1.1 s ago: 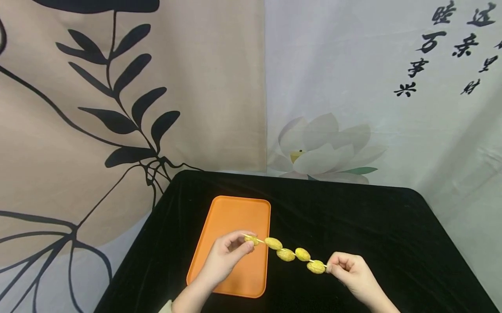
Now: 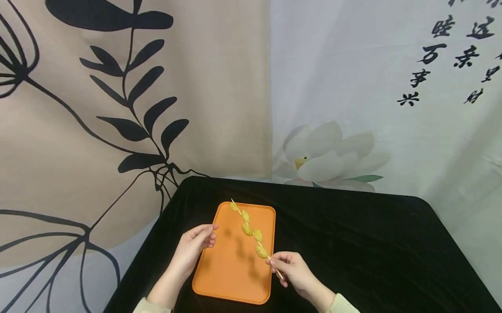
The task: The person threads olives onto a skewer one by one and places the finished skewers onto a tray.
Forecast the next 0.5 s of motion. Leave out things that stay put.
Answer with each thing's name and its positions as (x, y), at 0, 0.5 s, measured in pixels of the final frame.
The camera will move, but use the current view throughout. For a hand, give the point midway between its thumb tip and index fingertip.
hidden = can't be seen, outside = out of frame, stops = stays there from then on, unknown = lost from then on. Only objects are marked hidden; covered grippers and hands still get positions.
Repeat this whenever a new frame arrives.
skewer of green olives: (248, 229) (240, 241)
left hand: (211, 227) (211, 239)
right hand: (264, 263) (246, 270)

